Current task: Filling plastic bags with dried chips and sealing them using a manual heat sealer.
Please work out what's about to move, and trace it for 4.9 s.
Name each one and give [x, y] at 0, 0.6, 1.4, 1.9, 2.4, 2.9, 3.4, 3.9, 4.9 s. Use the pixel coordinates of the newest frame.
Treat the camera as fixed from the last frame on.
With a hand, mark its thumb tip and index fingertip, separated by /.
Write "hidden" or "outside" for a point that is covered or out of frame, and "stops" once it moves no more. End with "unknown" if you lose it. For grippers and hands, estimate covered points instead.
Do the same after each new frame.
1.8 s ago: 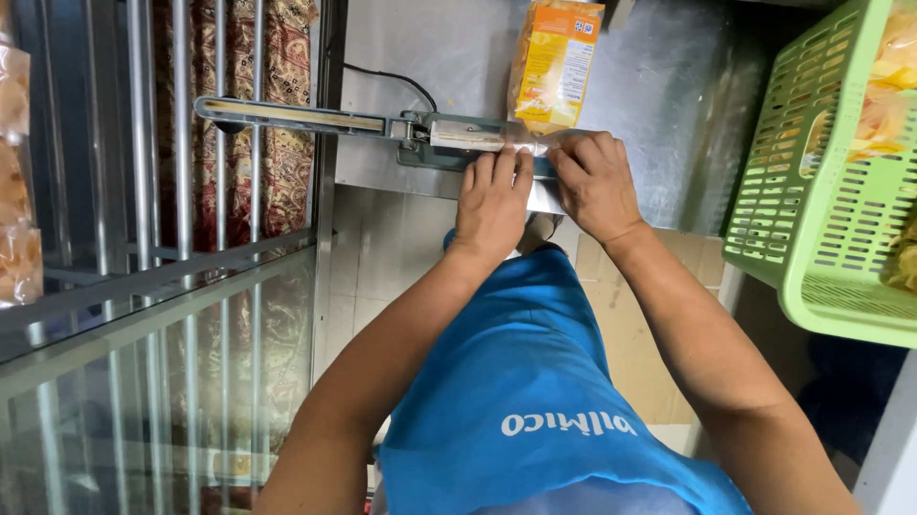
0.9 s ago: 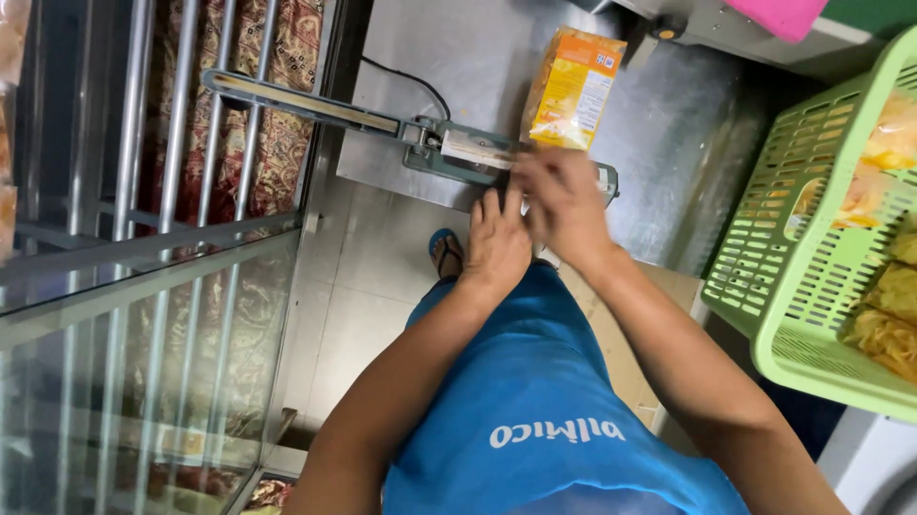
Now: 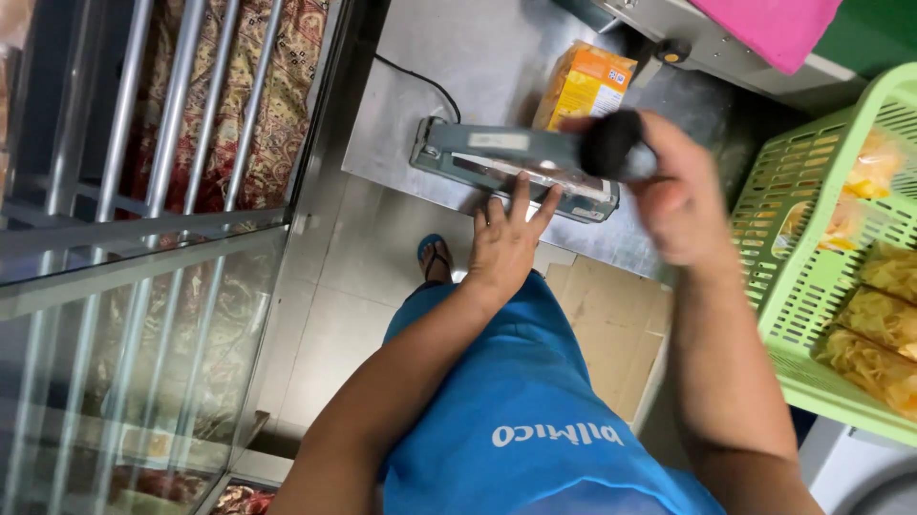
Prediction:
heat sealer lever arm with black knob: [523, 146] [520, 163] [521, 162] [522, 162] [521, 163] [521, 163] [521, 164] [533, 155] [331, 103]
left hand: [534, 240]/[558, 191] [532, 235]/[557, 193] [531, 227]/[559, 191] [531, 227]/[559, 191] [529, 224]/[559, 189] [529, 223]/[558, 190] [529, 226]/[558, 190] [534, 227]/[559, 187] [531, 175]/[534, 142]
right hand: [613, 190]/[570, 133] [596, 148]/[606, 166] [601, 146]/[602, 170] [604, 146]/[603, 169] [607, 146]/[604, 169] [608, 148]/[602, 171] [610, 147]/[600, 171] [659, 126]/[654, 113] [568, 176]/[566, 171]

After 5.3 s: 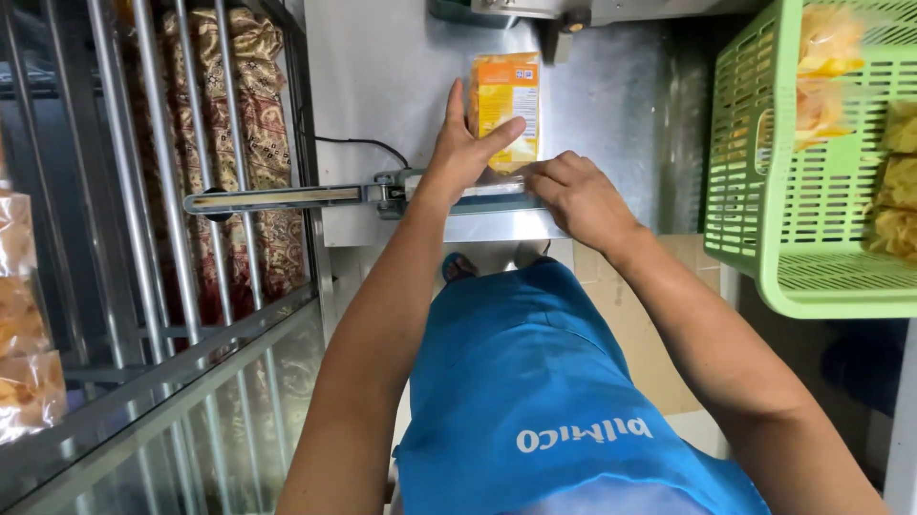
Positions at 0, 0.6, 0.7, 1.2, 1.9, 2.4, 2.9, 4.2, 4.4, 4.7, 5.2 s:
chip bag with orange and yellow label: [506, 110] [505, 109] [502, 107] [600, 85] [784, 178] [825, 165] stops
clear plastic bag of yellow chips: [901, 127] [901, 127] [901, 127] [901, 127] [901, 127] [901, 127] outside outside outside outside outside
left hand: [520, 125]/[456, 83] [520, 126]/[452, 84] [516, 123]/[450, 86] [642, 155]/[591, 66] [683, 194]/[676, 129] [700, 170]/[697, 124] [715, 133]/[710, 89] outside outside outside outside
right hand: [536, 196]/[527, 183] [533, 187]/[527, 179] [536, 179]/[526, 174] [640, 188]/[693, 102] [797, 206]/[805, 153] [821, 208]/[901, 132] outside outside outside outside outside

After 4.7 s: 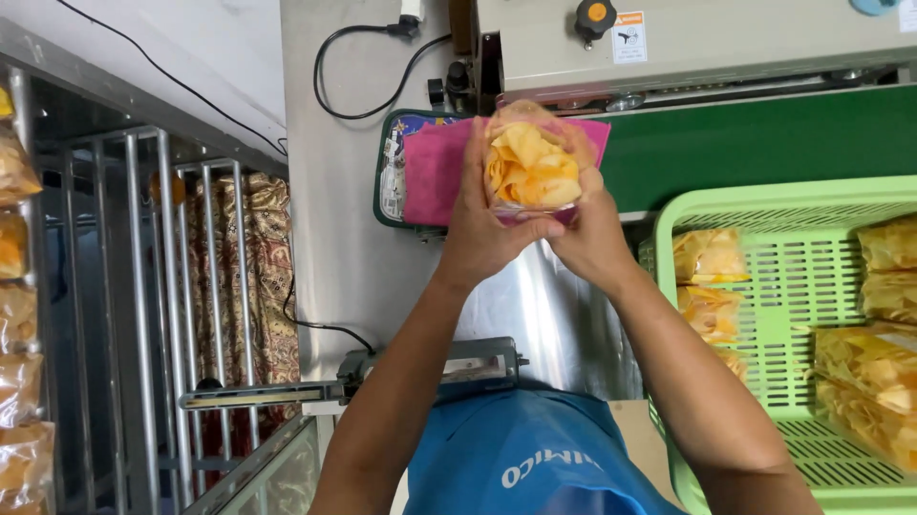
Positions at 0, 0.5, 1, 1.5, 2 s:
clear plastic bag of yellow chips: [532, 163] [530, 162] [520, 155] [523, 150] [532, 135]
left hand: [571, 231]/[476, 116] [568, 239]/[481, 119] [564, 233]/[465, 115] [562, 231]/[465, 133] [560, 211]/[487, 132]
right hand: [519, 210]/[562, 118] [504, 217]/[541, 129] [510, 218]/[578, 119] [506, 228]/[573, 126] [518, 206]/[557, 127]

